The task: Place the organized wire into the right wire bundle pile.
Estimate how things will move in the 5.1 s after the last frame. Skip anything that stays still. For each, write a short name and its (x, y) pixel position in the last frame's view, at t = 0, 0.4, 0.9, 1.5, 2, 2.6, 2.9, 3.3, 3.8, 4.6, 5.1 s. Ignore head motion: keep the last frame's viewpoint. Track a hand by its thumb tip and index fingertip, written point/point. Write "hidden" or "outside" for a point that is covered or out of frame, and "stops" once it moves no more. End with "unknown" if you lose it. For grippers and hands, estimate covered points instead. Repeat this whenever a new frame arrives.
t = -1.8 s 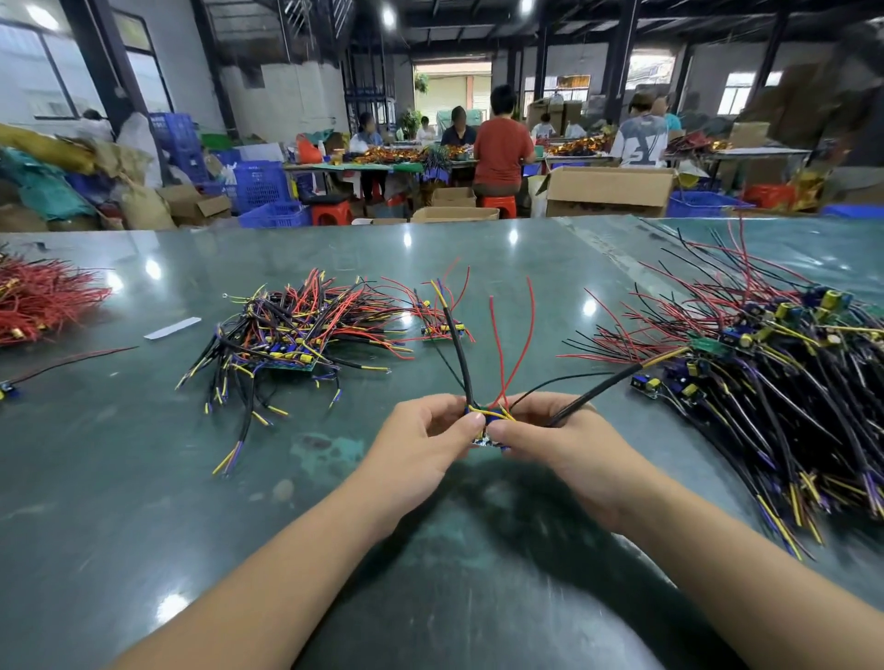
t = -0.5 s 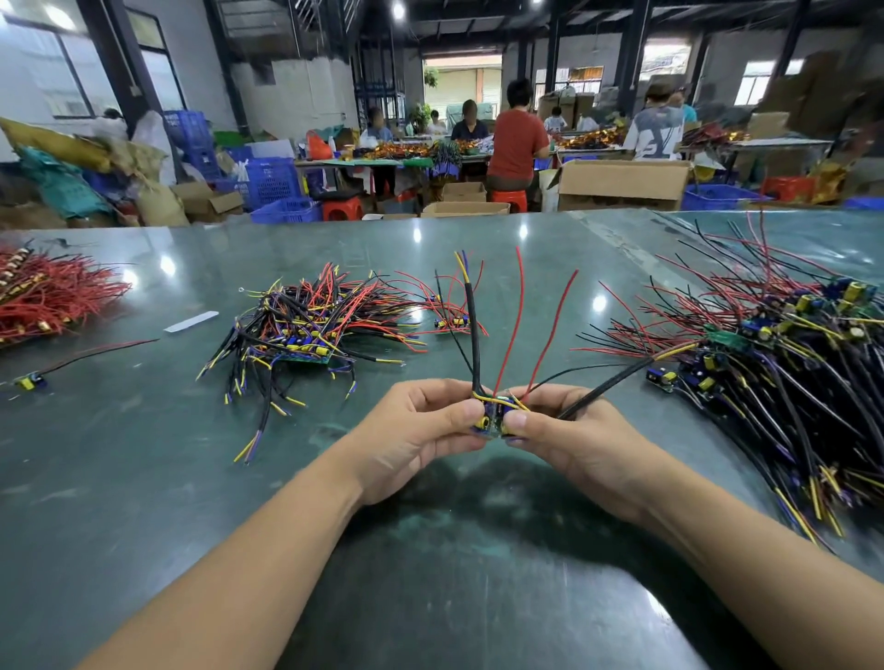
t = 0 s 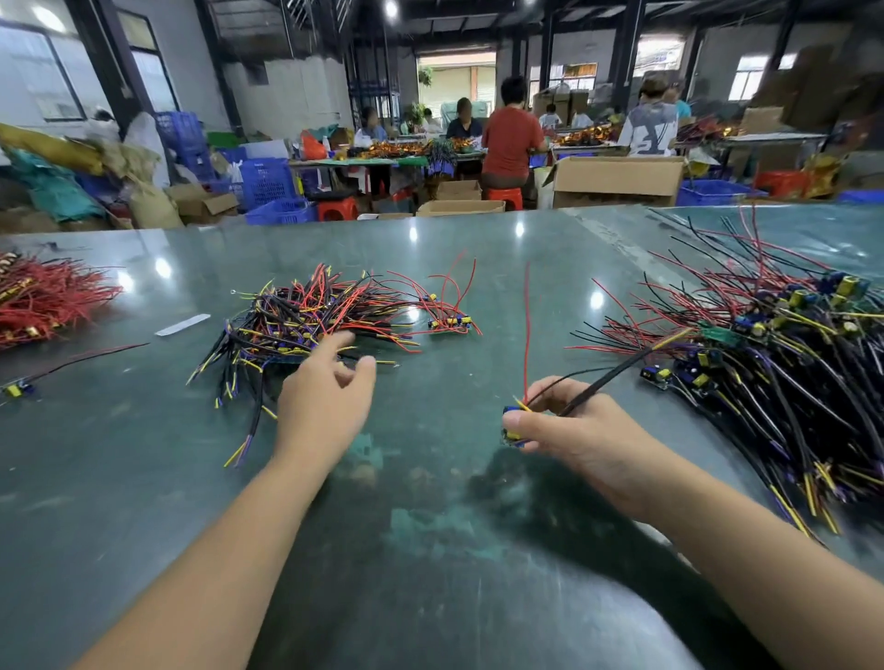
small circuit board with wires and black sleeve: (515, 426) (486, 458) (477, 437) (464, 420) (475, 423) (462, 441) (486, 434) (457, 399) (454, 380) (437, 387) (436, 383)
small circuit board with wires and black sleeve: (390, 388) (334, 370) stops
left hand: (367, 353)/(359, 327) (490, 428)/(507, 422) (474, 408)/(471, 409) (438, 373)/(413, 347) (434, 366)/(445, 356) (371, 343)/(391, 343) (475, 397)/(487, 392) (438, 372)/(456, 383) (472, 396)/(473, 362) (486, 407)/(467, 382) (478, 407)/(461, 378)
right hand: (500, 421)/(517, 410) (470, 479)/(505, 427) (480, 433)/(502, 427) (478, 429)/(517, 440) (478, 424)/(544, 435) (469, 445)/(538, 448) (480, 418)/(553, 434) (502, 404)/(488, 409) (515, 387)/(517, 383) (490, 405)/(494, 412) (507, 414)/(504, 401)

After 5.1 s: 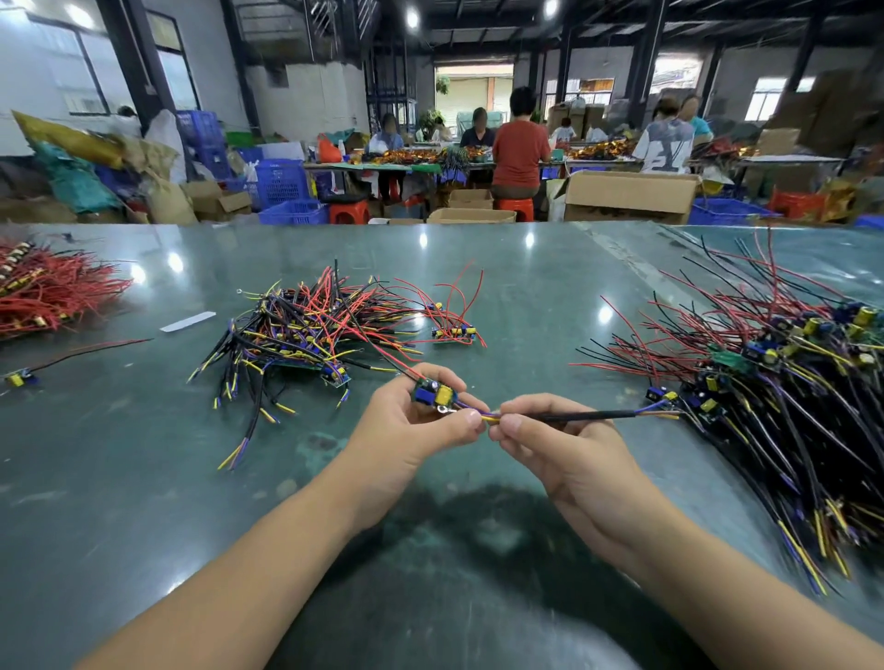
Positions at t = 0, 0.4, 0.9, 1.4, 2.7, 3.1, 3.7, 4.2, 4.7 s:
small circuit board with wires and black sleeve: (435, 395) (432, 396) (443, 406) (441, 402) (406, 388) (437, 406) (447, 394) (431, 407) (423, 422)
left hand: (477, 422)/(462, 391) (472, 418)/(454, 388) (473, 424)/(463, 393) (478, 410)/(468, 387) (443, 384)/(439, 379) (467, 409)/(467, 402) (428, 353)/(471, 377) (321, 337)/(365, 334) (287, 361)/(322, 346)
right hand: (507, 431)/(504, 418) (500, 432)/(500, 417) (517, 418)/(522, 413) (524, 415)/(522, 413) (599, 353)/(596, 360) (531, 394)/(522, 385) (505, 416)/(509, 434) (483, 428)/(498, 443) (476, 437)/(494, 452)

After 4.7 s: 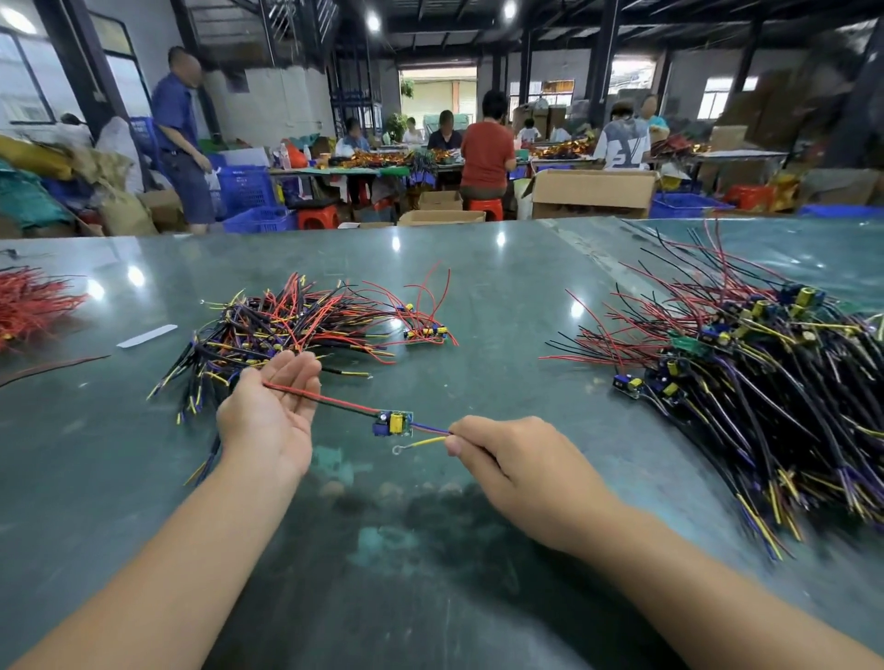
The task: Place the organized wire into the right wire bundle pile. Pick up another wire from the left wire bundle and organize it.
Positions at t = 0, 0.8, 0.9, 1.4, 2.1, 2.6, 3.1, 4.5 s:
small circuit board with wires and black sleeve: (394, 423) (641, 385) stops
small circuit board with wires and black sleeve: (303, 381) (303, 381) (303, 381) (316, 391) (381, 399) (478, 426) (485, 408) (437, 400)
left hand: (253, 371)/(290, 353) (258, 341)/(278, 330) (265, 357)/(281, 337) (325, 397)/(321, 365) (402, 399)/(445, 363) (466, 446)/(494, 430) (456, 410)/(469, 388) (380, 371)/(396, 372)
right hand: (448, 435)/(468, 449) (611, 387)/(612, 384) (551, 407)/(548, 410) (490, 442)/(479, 449) (481, 409)/(462, 398) (483, 420)/(474, 415) (493, 411)/(481, 385) (481, 411)/(492, 409)

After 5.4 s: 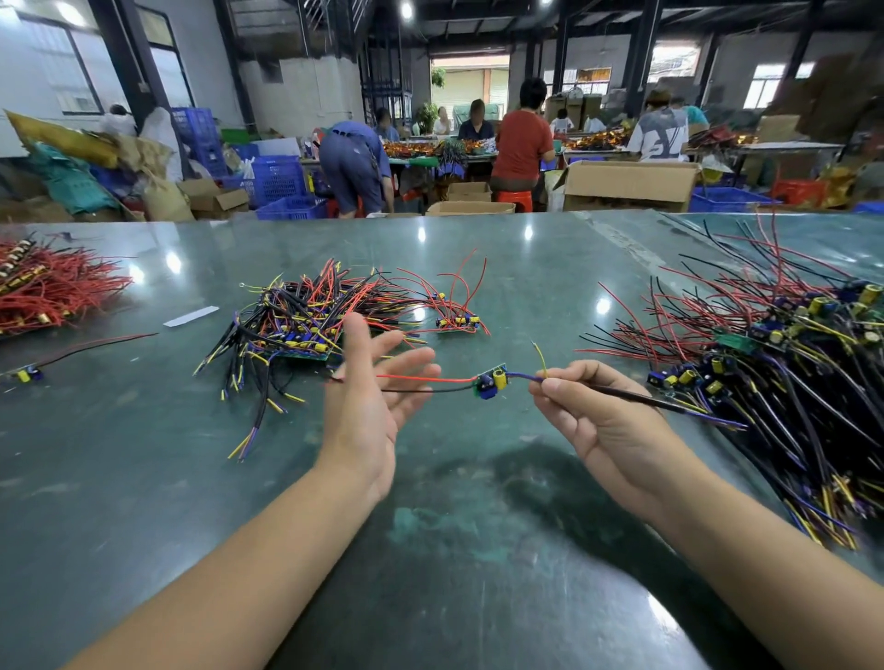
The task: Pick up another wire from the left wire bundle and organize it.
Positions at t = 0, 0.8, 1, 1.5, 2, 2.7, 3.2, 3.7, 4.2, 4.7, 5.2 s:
small circuit board with wires and black sleeve: (490, 383) (459, 387) (461, 380) (447, 390) (438, 392) (428, 388) (425, 383) (429, 387) (432, 371) (436, 385) (422, 376)
left hand: (360, 314)/(410, 336) (461, 365)/(476, 386) (455, 361)/(481, 381) (493, 401)/(488, 391) (477, 400)/(483, 408) (475, 384)/(478, 382) (463, 382)/(475, 371) (448, 371)/(463, 366) (455, 367)/(466, 353) (474, 376)/(483, 365) (457, 371)/(468, 360)
right hand: (548, 391)/(569, 382) (536, 414)/(539, 397) (547, 399)/(571, 387) (526, 415)/(533, 398) (521, 415)/(530, 397) (500, 410)/(512, 409) (584, 351)/(548, 358) (614, 346)/(574, 353) (596, 343)/(574, 345) (531, 387)/(515, 383) (560, 358)/(534, 358)

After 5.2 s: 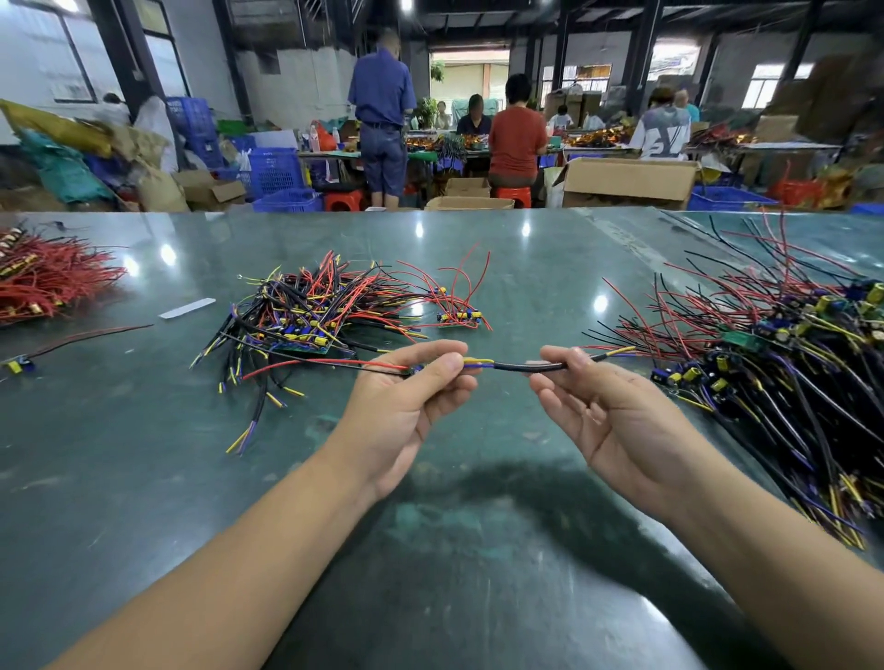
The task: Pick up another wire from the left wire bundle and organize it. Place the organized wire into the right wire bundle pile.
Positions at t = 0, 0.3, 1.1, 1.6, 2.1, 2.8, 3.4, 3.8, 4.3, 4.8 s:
small circuit board with wires and black sleeve: (425, 369) (428, 371) (420, 383) (455, 394) (461, 411) (500, 385) (481, 387) (571, 315) (698, 378) (684, 375)
left hand: (462, 364)/(473, 353) (456, 366)/(464, 353) (457, 377)/(464, 369) (473, 371)/(496, 378) (481, 379)/(498, 382) (450, 346)/(486, 370) (406, 332)/(442, 349) (325, 325)/(368, 322) (347, 336)/(360, 321) (303, 370)/(309, 350)
right hand: (566, 353)/(540, 352) (609, 337)/(577, 339) (547, 367)/(586, 297) (502, 397)/(500, 426) (522, 396)/(515, 431) (544, 382)/(557, 414) (530, 396)/(545, 424) (615, 334)/(615, 352) (700, 361)/(726, 354) (545, 418)/(537, 422)

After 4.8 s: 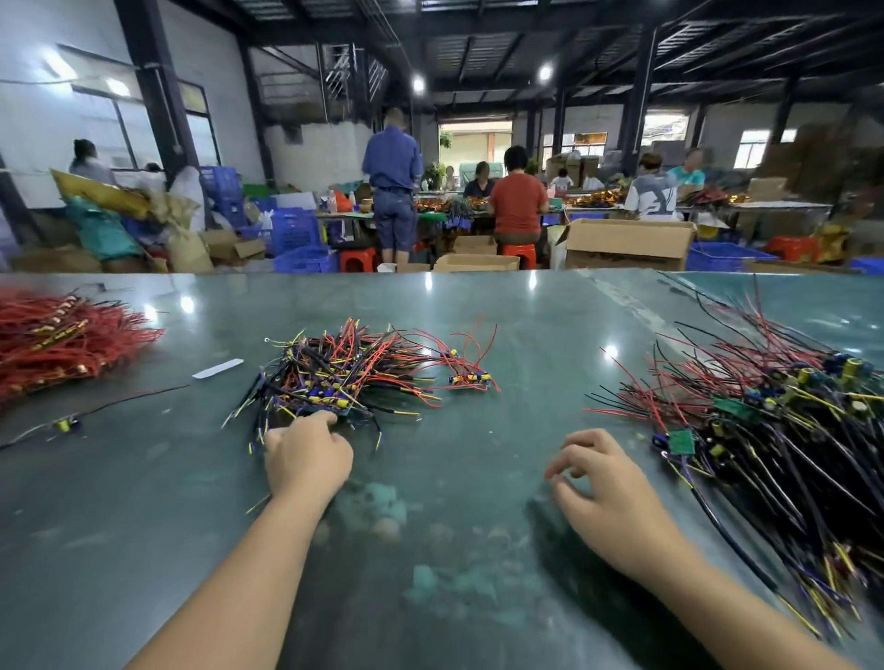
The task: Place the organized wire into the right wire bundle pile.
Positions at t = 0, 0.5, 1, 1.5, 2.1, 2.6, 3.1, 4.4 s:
panel of joined circuit boards with many wires: (318, 401) (331, 395) (354, 402) (359, 405) (457, 472) (450, 471) (451, 457) (487, 454)
left hand: (325, 432)/(331, 411) (314, 428)/(307, 400) (325, 430)/(323, 430) (353, 424)/(361, 416) (482, 493)/(479, 484) (419, 443)/(380, 481) (426, 433)/(435, 437) (453, 434)/(463, 405)
right hand: (552, 481)/(544, 486) (546, 481)/(538, 489) (546, 482)/(537, 491) (547, 479)/(536, 489) (551, 473)/(536, 476) (515, 494)/(486, 467) (516, 492)/(490, 465) (577, 397)/(521, 417)

